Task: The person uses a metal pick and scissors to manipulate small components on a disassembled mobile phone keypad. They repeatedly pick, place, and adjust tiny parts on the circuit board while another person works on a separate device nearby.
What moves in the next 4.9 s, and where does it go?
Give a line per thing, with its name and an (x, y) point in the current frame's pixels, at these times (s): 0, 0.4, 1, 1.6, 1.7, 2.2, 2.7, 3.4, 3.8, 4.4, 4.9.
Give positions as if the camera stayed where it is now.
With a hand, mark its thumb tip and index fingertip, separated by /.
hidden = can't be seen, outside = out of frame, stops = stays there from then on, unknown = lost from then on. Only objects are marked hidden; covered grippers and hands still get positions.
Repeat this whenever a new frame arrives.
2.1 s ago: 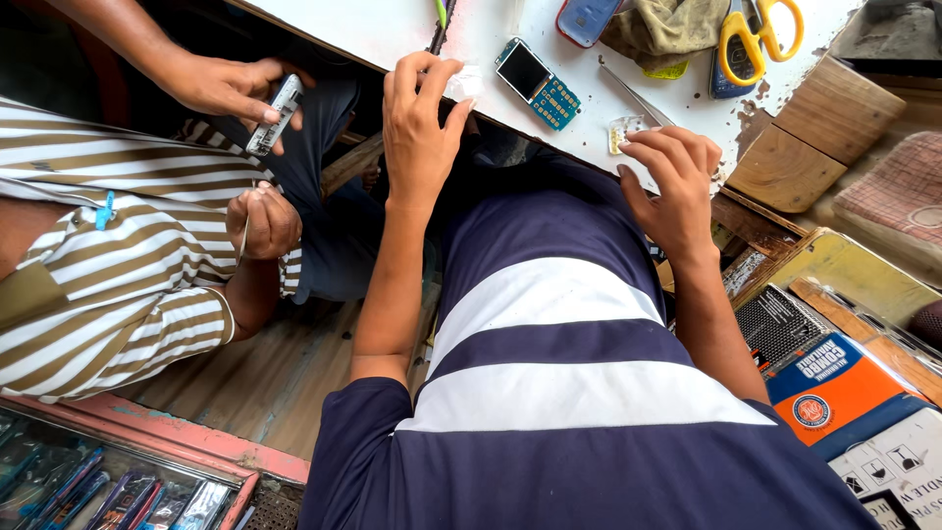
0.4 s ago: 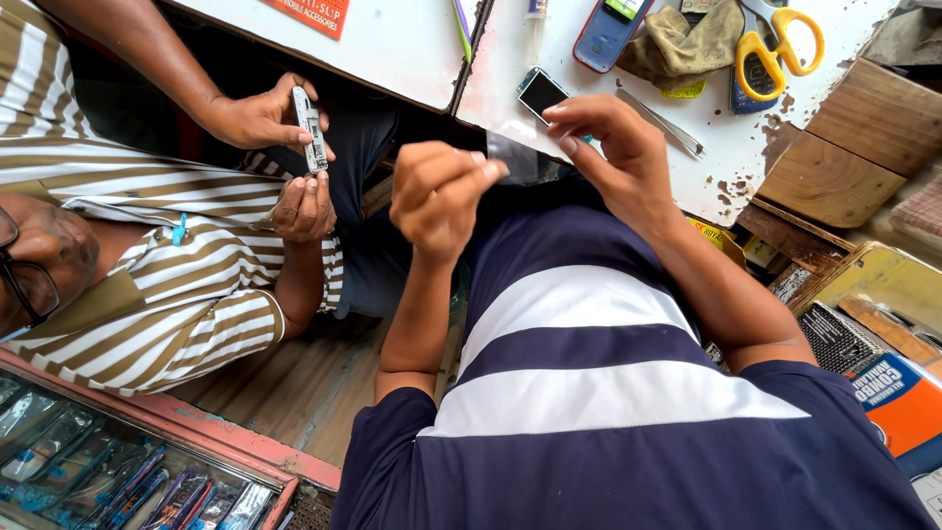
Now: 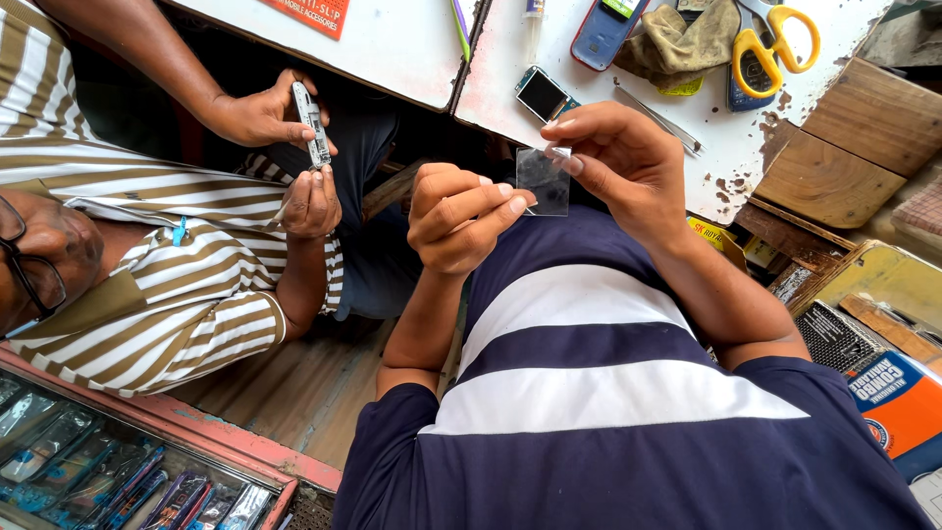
clear plastic film: (542, 181) (549, 182) (559, 165) (555, 152) (555, 149) (554, 162) (560, 164) (556, 169) (504, 152) (499, 144) (533, 162)
metal tweezers: (658, 121) (658, 121) (658, 121) (658, 121) (658, 121) (658, 121) (658, 121) (658, 121) (658, 121) (649, 109) (679, 163)
left hand: (546, 204)/(523, 209) (551, 202)/(528, 208) (548, 178)/(546, 189) (544, 160)/(529, 115) (540, 165)/(539, 125) (540, 156)/(539, 146) (549, 158)/(548, 151) (539, 159)/(540, 151) (488, 146)/(484, 137) (475, 139)/(477, 133) (506, 154)/(508, 148)
right hand: (567, 163)/(564, 127) (569, 170)/(571, 150) (587, 168)/(582, 157) (567, 164)/(570, 147) (568, 168)/(567, 150) (588, 155)/(585, 125) (586, 157)/(610, 109) (613, 144)/(633, 111) (598, 258)/(580, 236) (665, 130)/(666, 108) (645, 203)/(639, 185)

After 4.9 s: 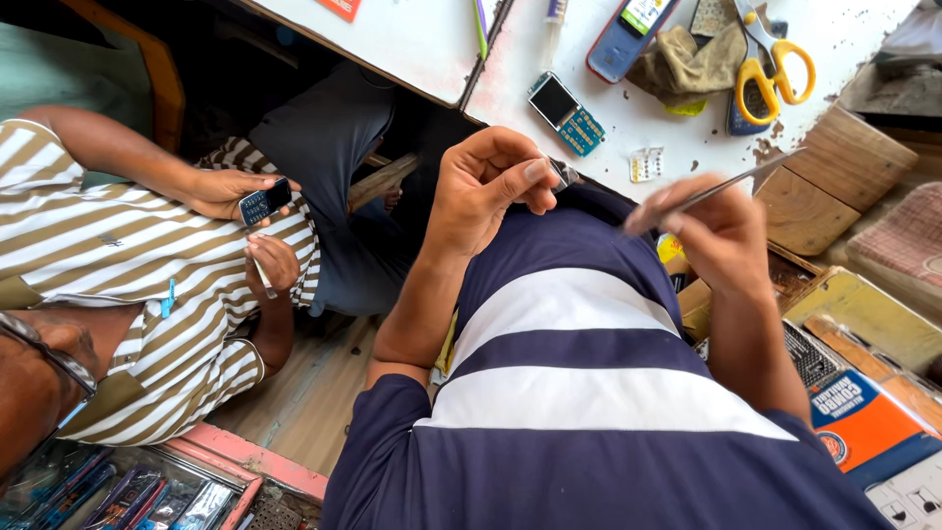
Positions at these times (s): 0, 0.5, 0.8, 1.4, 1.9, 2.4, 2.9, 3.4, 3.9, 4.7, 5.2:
clear plastic film: (561, 174) (584, 188) (584, 189) (585, 188) (552, 149) (576, 152) (608, 157) (604, 143) stops
metal tweezers: (714, 190) (696, 169) (700, 169) (708, 162) (666, 206) (683, 131) (681, 168) stops
left hand: (533, 163)/(536, 157) (557, 178)/(558, 171) (556, 177)/(559, 172) (558, 177)/(561, 173) (540, 145)/(539, 139) (563, 156)/(565, 148) (597, 163)/(597, 157) (591, 152)/(595, 155) (589, 148)/(591, 153) (587, 149)/(588, 160) (589, 150)/(589, 162)
right hand: (663, 223)/(658, 205) (652, 187)/(657, 162) (651, 188)/(659, 161) (661, 175)/(670, 155) (640, 248)/(625, 246) (695, 150)/(702, 128) (615, 146)/(635, 122) (613, 136)/(626, 124) (614, 136)/(618, 127) stops

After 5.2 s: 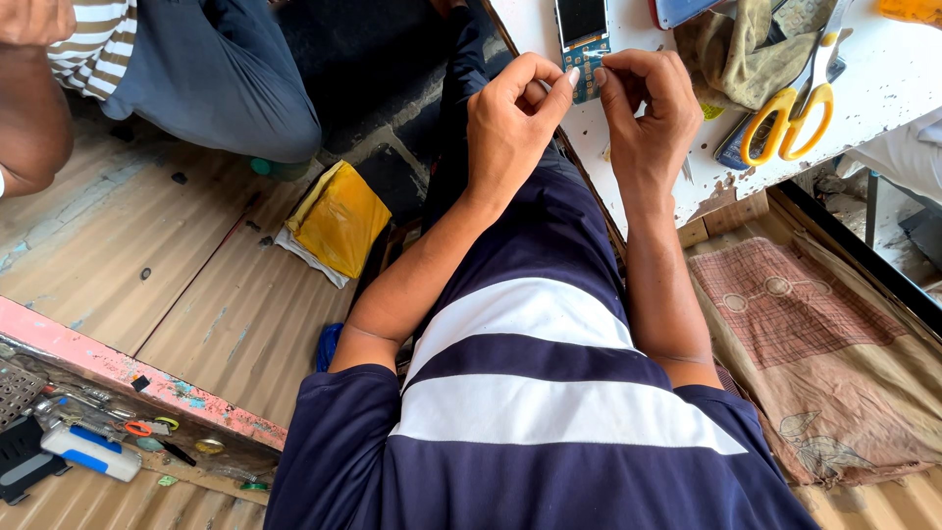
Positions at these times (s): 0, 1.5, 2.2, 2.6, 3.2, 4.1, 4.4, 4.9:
left hand: (572, 77)/(563, 92) (573, 77)/(559, 95) (585, 99)/(553, 92) (593, 109)/(554, 58) (581, 108)/(566, 42) (572, 85)/(569, 27) (569, 83)/(569, 29) (567, 79)/(567, 29)
right hand: (599, 69)/(611, 65) (599, 73)/(608, 56) (595, 72)/(594, 53) (590, 92)/(591, 57) (609, 109)/(596, 60) (603, 95)/(590, 37) (612, 113)/(595, 53) (606, 94)/(585, 38)

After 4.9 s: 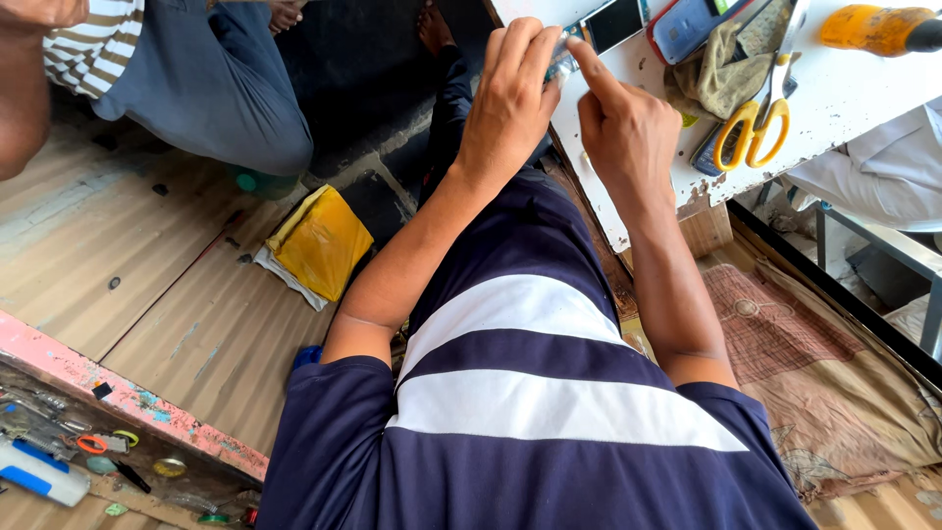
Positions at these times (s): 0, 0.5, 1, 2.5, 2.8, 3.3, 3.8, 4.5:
blue phone circuit board with screen: (587, 37) (586, 25) (702, 82) stops
black smartphone: hidden hidden hidden hidden (587, 341) (758, 157) (725, 127) (709, 149)
left hand: (559, 78)/(561, 28) (561, 65)/(553, 12) (593, 63)/(624, 25) (700, 9)/(719, 3) (731, 79)/(754, 71) (903, 63)/(928, 141) outside/(810, 55) (840, 74)/(849, 77)
right hand: (596, 92)/(577, 38) (601, 104)/(584, 49) (787, 319)/(792, 307) (573, 325)/(588, 313) (632, 379)/(649, 377) (683, 234)/(738, 203) (762, 231)/(729, 155) (726, 246)/(736, 165)

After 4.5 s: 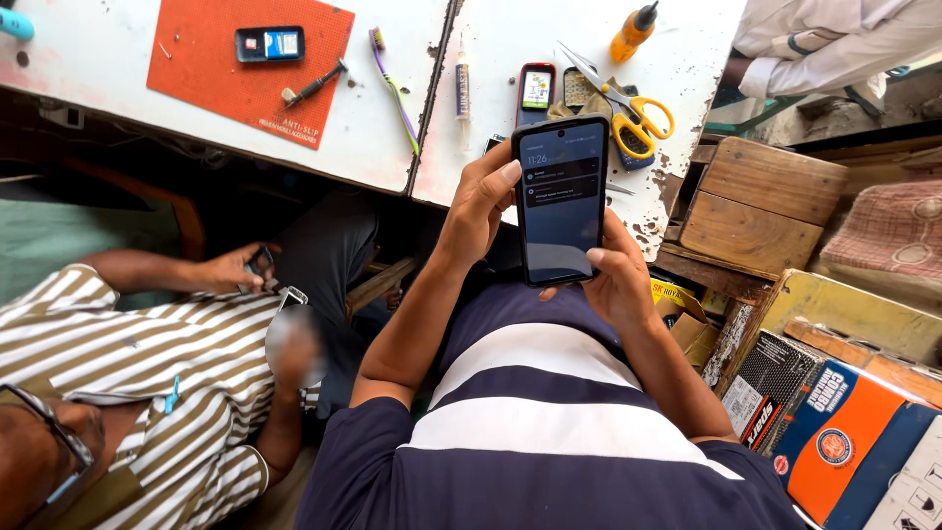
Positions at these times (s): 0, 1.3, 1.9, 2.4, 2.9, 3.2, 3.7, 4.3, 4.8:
white keypad dome sheet: (596, 211) (596, 211) (596, 211) (596, 211) (596, 211) (596, 211) (577, 184) (576, 179) (581, 188)
black smartphone: (561, 202) hidden (716, 515) stops
left hand: (509, 165)/(548, 139) (448, 209)/(494, 213) (501, 211)/(494, 189) (509, 207)/(501, 186) (506, 202)/(503, 180) (532, 206)/(535, 199) (553, 198)/(568, 193) (559, 194)/(562, 192) (564, 195)/(565, 190)
right hand: (595, 253)/(567, 204) (640, 515)/(630, 474) (600, 311)/(581, 297) (707, 195)/(700, 200) (608, 204)/(617, 180) (591, 194)/(591, 176) (583, 202)/(585, 203) (602, 193)/(610, 186) (583, 188)/(585, 180)

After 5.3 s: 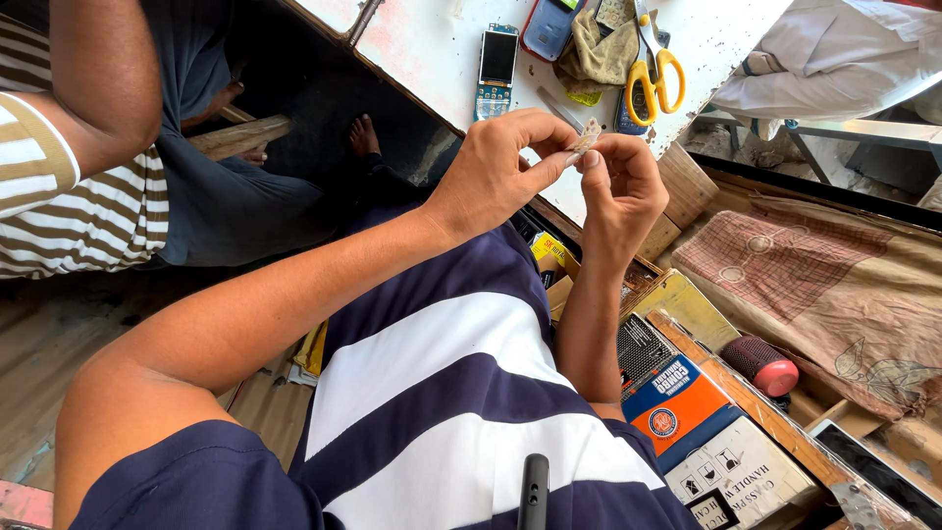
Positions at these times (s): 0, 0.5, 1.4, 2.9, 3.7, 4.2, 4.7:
blue phone circuit board with screen: (495, 77) (495, 77) (489, 76) (493, 72) (486, 78) (481, 82) (480, 89)
white keypad dome sheet: (584, 140) (553, 146) (552, 133) (552, 133) (552, 133) hidden hidden
left hand: (570, 155)/(570, 150) (541, 153)/(534, 145) (480, 106)/(470, 98) (479, 110)/(477, 110) (481, 95)/(469, 89) (480, 101)/(466, 95) (485, 109)/(472, 105)
right hand: (590, 152)/(597, 147) (575, 166)/(573, 165) (506, 164)/(510, 160) (490, 165)/(497, 158) (493, 168)/(498, 159) (501, 155)/(507, 149) (492, 131)/(499, 124)

